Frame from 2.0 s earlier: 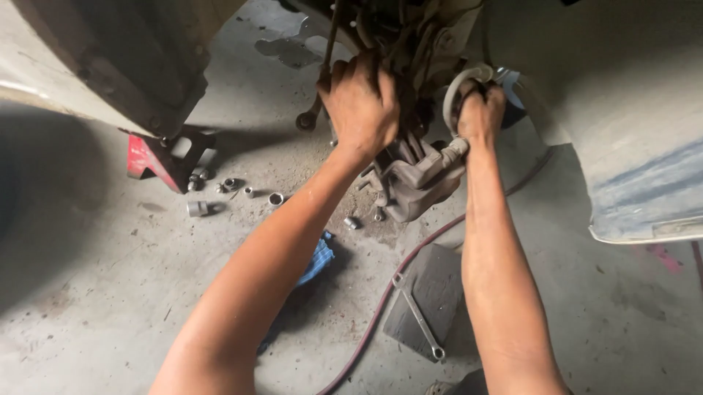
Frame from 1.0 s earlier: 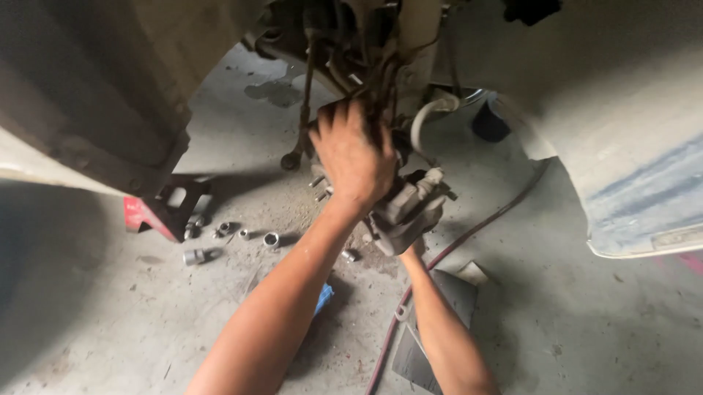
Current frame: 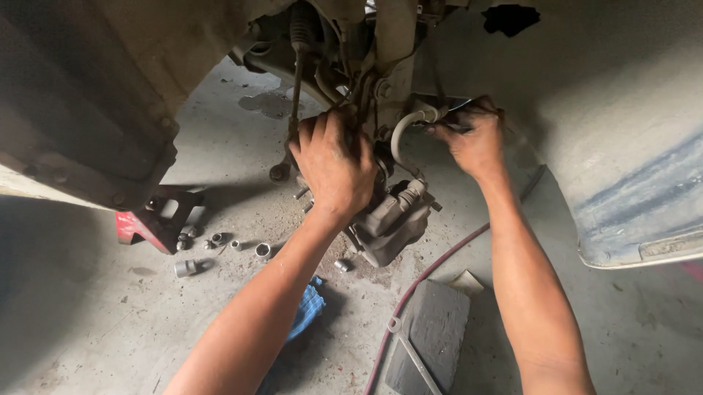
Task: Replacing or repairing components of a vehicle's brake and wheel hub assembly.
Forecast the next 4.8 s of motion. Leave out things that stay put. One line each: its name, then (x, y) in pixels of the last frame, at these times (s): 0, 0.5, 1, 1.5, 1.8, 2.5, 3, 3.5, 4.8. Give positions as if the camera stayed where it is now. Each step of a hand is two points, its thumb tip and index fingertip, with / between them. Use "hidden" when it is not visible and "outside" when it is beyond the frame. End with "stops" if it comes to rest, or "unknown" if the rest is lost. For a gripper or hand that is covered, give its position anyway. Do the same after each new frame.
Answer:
small silver wrench: (459, 108) (432, 138) (431, 145) (443, 130) (453, 119) (428, 139) (423, 139) (432, 138) (456, 111)
right hand: (433, 130)/(440, 118) (425, 132)/(432, 131) (430, 142)/(428, 140) (438, 135)/(451, 125) (441, 124)/(452, 112) (426, 140)/(425, 144) (420, 143)/(419, 146) (431, 151)/(427, 149) (444, 126)/(457, 108)

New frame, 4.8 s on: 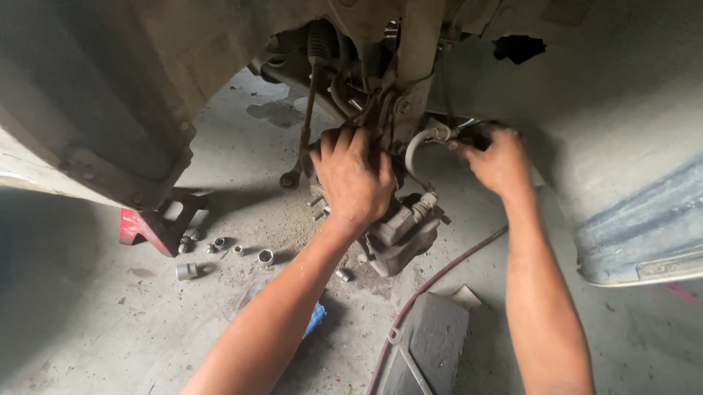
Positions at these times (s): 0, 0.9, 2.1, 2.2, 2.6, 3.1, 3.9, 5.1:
small silver wrench: (467, 132) (453, 142) (435, 155) (436, 157) (453, 146) (436, 161) (347, 294) (347, 294)
brake rotor and hub assembly with caliper: (379, 218) (381, 219) (379, 219) (380, 218) (379, 219) (382, 219) (369, 198) (410, 210)
steering tie rod with ball joint end: (305, 132) (305, 132) (305, 132) (305, 132) (305, 132) (305, 132) (305, 132) (289, 131)
left hand: (381, 156)/(369, 133) (403, 162)/(384, 171) (392, 160)/(382, 165) (393, 162)/(383, 165) (394, 163)/(383, 169) (397, 163)/(380, 170) (323, 131)/(335, 138) (293, 183)/(293, 178)
right hand: (454, 145)/(467, 130) (451, 150)/(453, 137) (440, 156)/(440, 170) (442, 157)/(437, 172) (448, 149)/(447, 144) (439, 153)/(438, 152) (440, 278)/(445, 248) (495, 186)/(478, 172)

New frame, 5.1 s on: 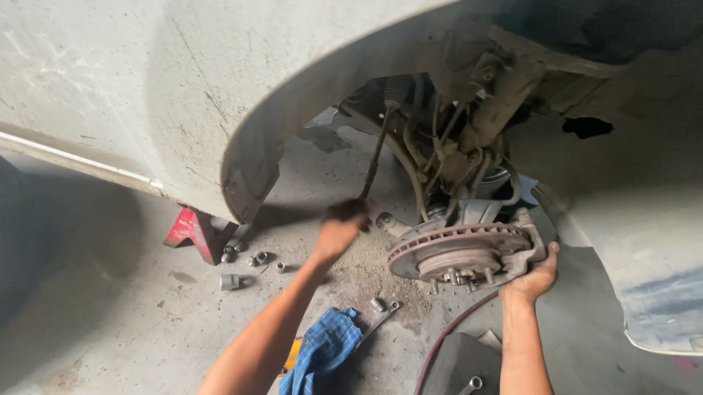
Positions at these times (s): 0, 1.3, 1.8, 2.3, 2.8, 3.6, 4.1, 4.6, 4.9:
brake rotor and hub assembly with caliper: (461, 252) (461, 254) (461, 254) (446, 256) (443, 251) (433, 246) (462, 253) stops
steering tie rod with ball joint end: (373, 167) (363, 156) (362, 154) (361, 170) (374, 172) (376, 172) (381, 168) stops
left hand: (371, 215)/(364, 209) (357, 201)/(360, 191) (362, 192)/(368, 181) (366, 203)/(370, 195) (373, 218)/(379, 212) (374, 212)/(368, 190) (385, 198)/(391, 216) (382, 192)/(396, 213) (385, 195)/(397, 216)
right hand: (558, 245)/(538, 229) (364, 199)/(357, 177) (371, 192)/(374, 170) (490, 197)/(489, 192) (477, 202)/(481, 198) (464, 192)/(470, 193) (575, 239)/(553, 239) (561, 245)/(551, 238) (561, 236)/(543, 236)

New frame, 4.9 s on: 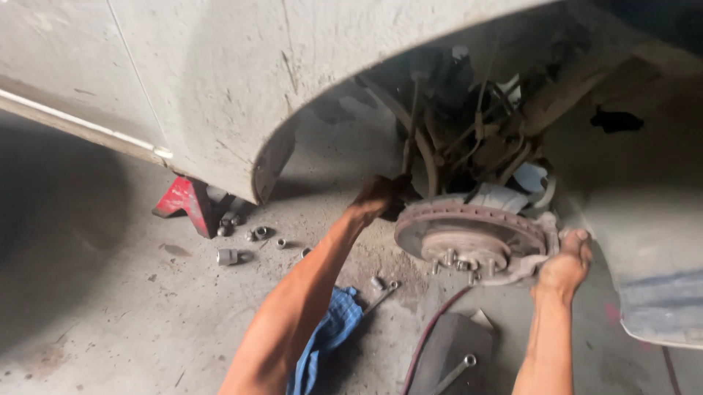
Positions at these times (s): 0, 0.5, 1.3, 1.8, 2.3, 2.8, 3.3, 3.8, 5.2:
steering tie rod with ball joint end: (409, 148) (412, 157) (406, 150) (405, 150) (402, 152) (422, 144) (414, 146) (409, 154) (407, 151)
left hand: (408, 178)/(417, 201) (409, 194)/(414, 193) (408, 185)/(415, 174) (409, 184)/(415, 170) (403, 177)/(408, 178) (399, 185)/(403, 187) (385, 189)/(395, 198) (388, 186)/(398, 192) (359, 239)/(354, 236)
right hand: (582, 234)/(561, 232) (590, 242)/(571, 250) (426, 187)/(415, 170) (420, 188)/(423, 176) (403, 186)/(417, 174) (417, 198)/(422, 177) (407, 196)/(416, 179) (406, 192)/(421, 177) (563, 290)/(570, 294)

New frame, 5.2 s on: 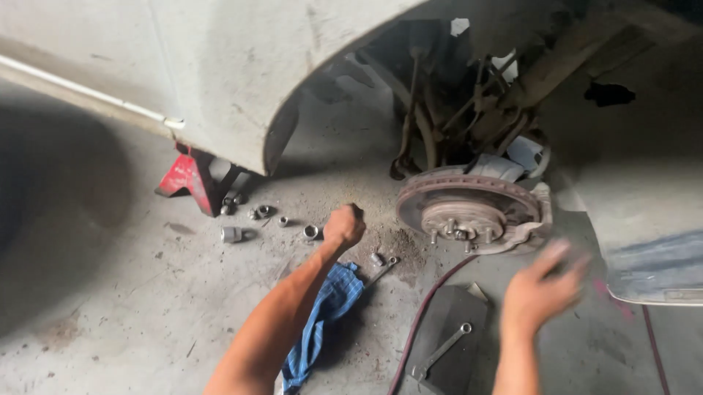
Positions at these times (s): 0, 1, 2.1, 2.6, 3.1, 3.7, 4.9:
large silver combination wrench: (442, 350) (363, 170) (388, 161) (388, 188) (398, 189) (390, 134) (381, 157)
brake rotor and hub assembly with caliper: (468, 212) (480, 219) (457, 215) stops
left hand: (362, 217)/(356, 214) (368, 180)/(361, 183) (364, 158)/(371, 145) (374, 214)/(373, 193) (382, 221)/(378, 207) (362, 139)/(358, 133) (350, 152)/(367, 130)
right hand: (556, 254)/(562, 258) (412, 169)/(415, 163) (421, 161)/(429, 148) (417, 155)/(420, 143) (411, 155)/(417, 139) (417, 125)/(417, 126) (419, 161)/(423, 142)

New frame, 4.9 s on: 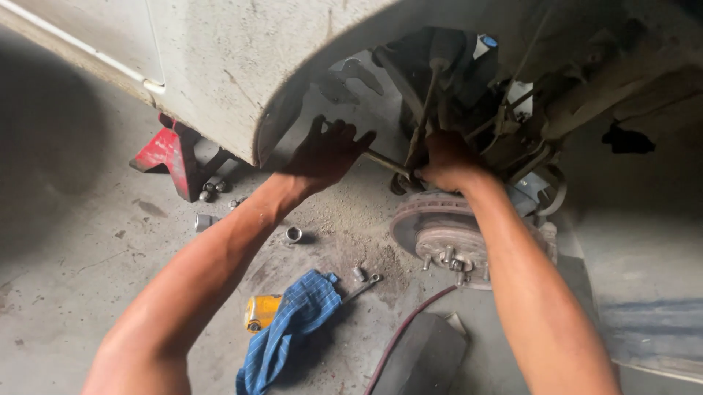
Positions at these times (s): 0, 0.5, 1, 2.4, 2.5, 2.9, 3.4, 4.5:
large silver combination wrench: (383, 161) (394, 195) (380, 167) (390, 168) (392, 173) (383, 158) (372, 140) (377, 176)
blue checked rag: (293, 318) (293, 318) (293, 318) (293, 318) (293, 318) (293, 318) (276, 333) (308, 316)
left hand: (352, 150)/(374, 129) (376, 215)/(376, 204) (341, 172)/(357, 152) (364, 175)/(357, 193) (363, 169)/(358, 185) (353, 190)/(360, 159) (296, 301)/(292, 280) (306, 360)/(301, 369)
right hand: (424, 172)/(431, 152) (425, 165)/(423, 150) (434, 168)/(432, 142) (427, 173)/(427, 159) (431, 175)/(425, 159) (380, 143)/(389, 141) (388, 165)/(390, 153) (383, 183)/(383, 176)

